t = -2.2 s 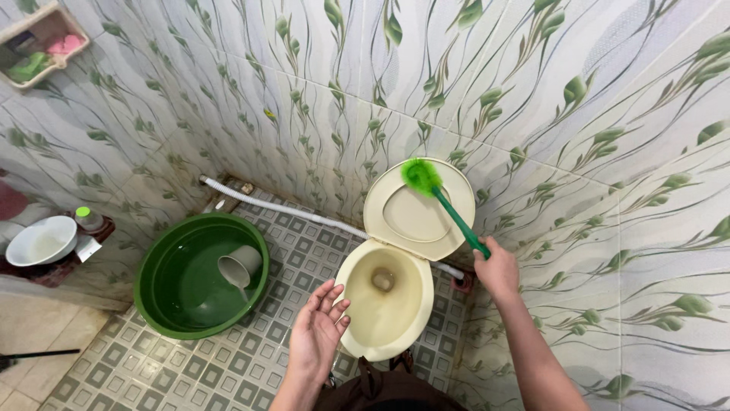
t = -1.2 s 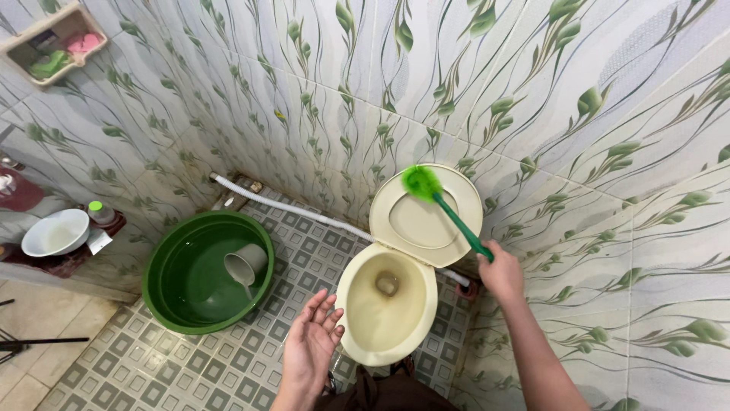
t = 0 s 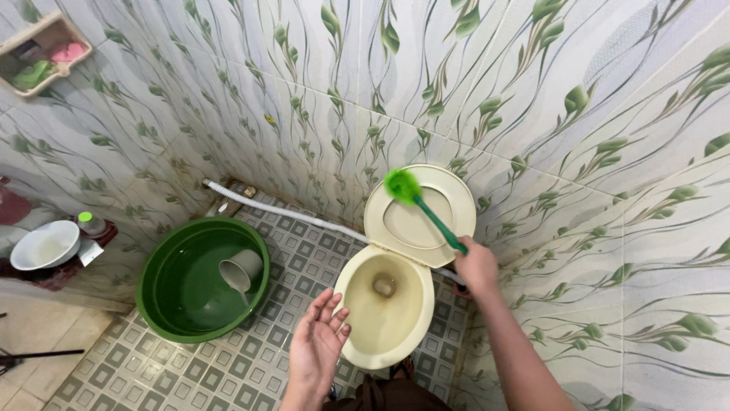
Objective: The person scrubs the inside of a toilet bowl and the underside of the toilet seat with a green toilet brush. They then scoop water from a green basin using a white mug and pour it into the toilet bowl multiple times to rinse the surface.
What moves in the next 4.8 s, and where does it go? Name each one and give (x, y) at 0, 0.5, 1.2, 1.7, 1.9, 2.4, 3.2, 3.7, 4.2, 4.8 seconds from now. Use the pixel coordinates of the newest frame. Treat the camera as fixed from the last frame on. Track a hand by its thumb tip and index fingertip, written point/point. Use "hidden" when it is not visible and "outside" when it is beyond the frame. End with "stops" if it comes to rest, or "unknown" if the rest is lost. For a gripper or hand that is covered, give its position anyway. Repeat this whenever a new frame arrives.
green toilet brush: (422, 205) (399, 220) (402, 219) (431, 201) (444, 198) (392, 225) (400, 219) (435, 198) (399, 216) (441, 198)
left hand: (313, 308)/(331, 291) (321, 312)/(341, 295) (326, 282)/(344, 265) (294, 284)/(313, 265) (276, 295)/(295, 275) (290, 295)/(308, 275) (282, 302)/(301, 281) (276, 304)/(295, 285) (290, 303)/(308, 284) (272, 309)/(290, 289)
right hand: (458, 253)/(459, 241) (434, 249)/(427, 240) (435, 245)/(428, 235) (473, 244)/(474, 231) (485, 246)/(488, 234) (422, 246)/(416, 241) (433, 242)/(426, 236) (476, 240)/(477, 227) (432, 238)/(427, 232) (482, 241)/(484, 227)

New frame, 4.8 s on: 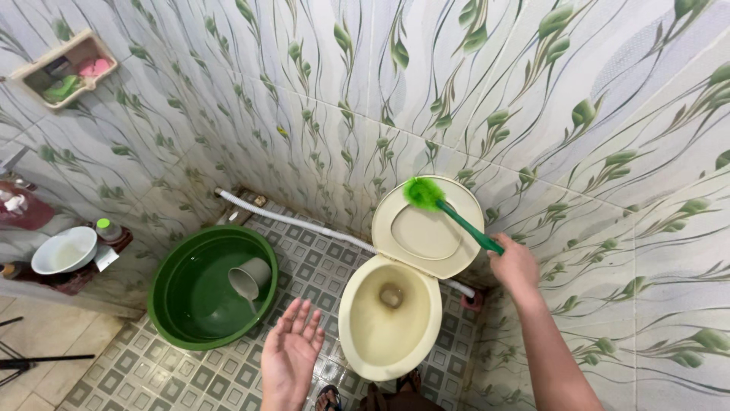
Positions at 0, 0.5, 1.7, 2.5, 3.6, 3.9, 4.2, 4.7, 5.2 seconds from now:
green toilet brush: (447, 209) (402, 239) (399, 240) (405, 226) (397, 238) (415, 216) (435, 209) (401, 231) (440, 207)
left hand: (281, 319)/(299, 299) (292, 315)/(309, 297) (293, 319)/(311, 299) (289, 321)/(307, 304) (286, 325)/(303, 304) (284, 323)/(302, 304) (286, 324)/(303, 306) (294, 322)/(310, 301) (266, 342)/(283, 320)
right hand: (489, 252)/(491, 238) (433, 256)/(426, 251) (426, 253)/(421, 250) (438, 246)/(431, 240) (424, 249)/(418, 248) (456, 247)/(451, 235) (477, 250)/(475, 237) (434, 245)/(426, 241) (483, 246)/(482, 233)

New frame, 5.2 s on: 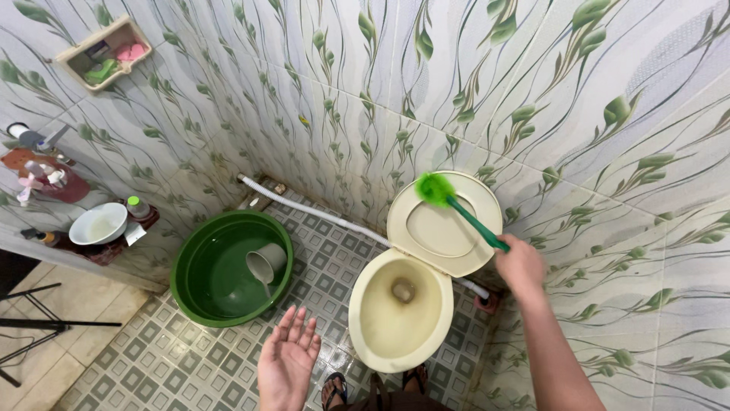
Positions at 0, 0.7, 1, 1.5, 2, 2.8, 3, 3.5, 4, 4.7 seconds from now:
green toilet brush: (457, 207) (433, 216) (464, 208) (418, 240) (463, 204) (431, 219) (463, 208) (417, 231) (457, 208) (417, 235)
left hand: (276, 326)/(294, 306) (302, 322)/(320, 301) (307, 316)/(324, 297) (313, 317)/(331, 298) (313, 318)/(330, 298) (315, 329)/(331, 310) (316, 324)/(333, 307) (317, 327)/(333, 308) (325, 322)/(341, 303) (316, 337)/(331, 318)
right hand: (499, 249)/(499, 236) (480, 244)/(473, 234) (511, 248)/(512, 235) (445, 249)/(440, 248) (511, 245)/(510, 231) (474, 246)/(468, 230) (509, 251)/(507, 237) (445, 243)/(438, 241) (505, 247)/(499, 235) (448, 244)/(438, 240)

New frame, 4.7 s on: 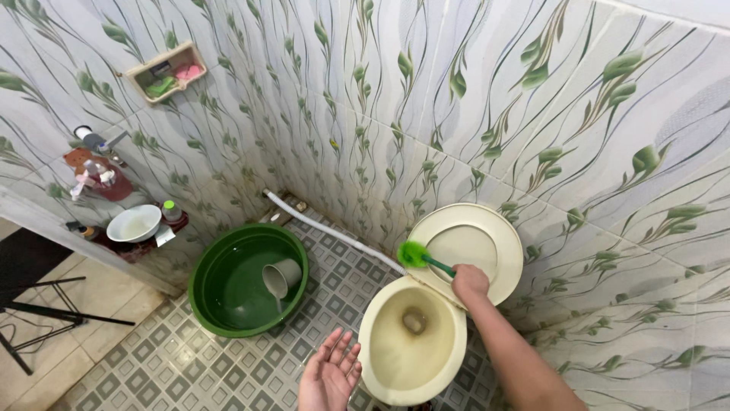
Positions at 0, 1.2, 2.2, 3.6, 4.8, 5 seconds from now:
green toilet brush: (430, 261) (442, 250) (443, 250) (479, 240) (459, 242) (433, 257)
right hand: (461, 274)/(451, 268) (485, 280)/(475, 271) (487, 275)/(475, 265) (524, 286)/(521, 272) (498, 275)/(494, 262) (467, 273)/(457, 267)

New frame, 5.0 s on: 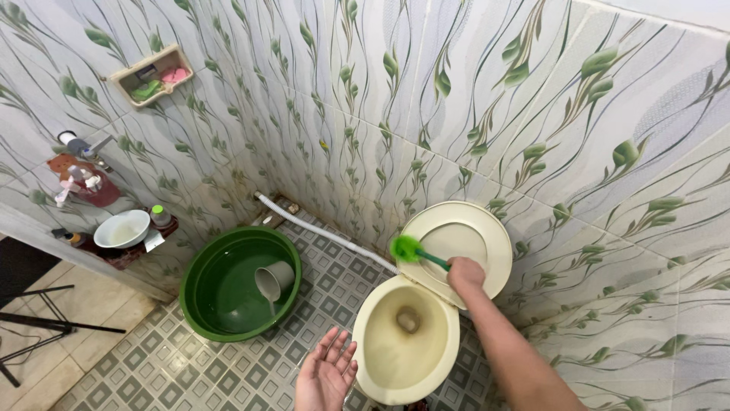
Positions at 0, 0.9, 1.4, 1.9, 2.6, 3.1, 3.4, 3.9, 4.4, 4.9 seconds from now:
green toilet brush: (424, 256) (441, 243) (432, 250) (457, 240) (452, 236) (437, 246) (422, 260) (467, 237) (422, 256) (457, 238)
left hand: (319, 346)/(335, 329) (322, 345)/(339, 330) (317, 344)/(335, 329) (327, 341)/(345, 326) (321, 336)/(339, 320) (318, 333)/(336, 318) (317, 330)/(334, 314) (325, 329)/(343, 314) (313, 342)/(330, 325) (317, 338)/(334, 323)
right hand: (458, 270)/(449, 265) (481, 274)/(472, 263) (472, 279)/(462, 269) (495, 284)/(492, 272) (500, 278)/(496, 268) (480, 272)/(470, 263) (454, 278)/(446, 272) (514, 284)/(511, 271) (454, 268)/(447, 267) (503, 283)/(501, 272)

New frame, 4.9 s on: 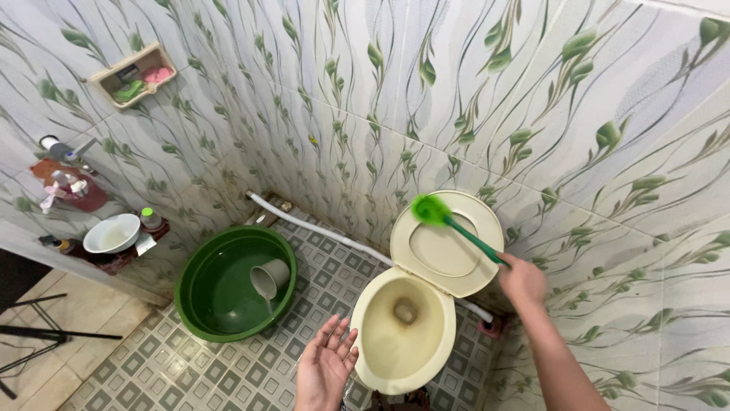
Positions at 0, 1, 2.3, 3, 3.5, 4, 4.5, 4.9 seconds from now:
green toilet brush: (454, 225) (500, 293) (506, 279) (509, 249) (493, 300) (523, 261) (490, 297) (524, 246)
left hand: (320, 333)/(336, 317) (340, 325)/(359, 311) (346, 328)/(366, 315) (344, 330)/(363, 317) (347, 330)/(366, 316) (346, 330)/(365, 317) stops
right hand: (502, 266)/(499, 256) (529, 354)/(531, 343) (533, 342)/(536, 328) (554, 314)/(552, 301) (528, 330)/(520, 319) (570, 303)/(558, 289) (525, 321)/(516, 311) (578, 285)/(569, 273)

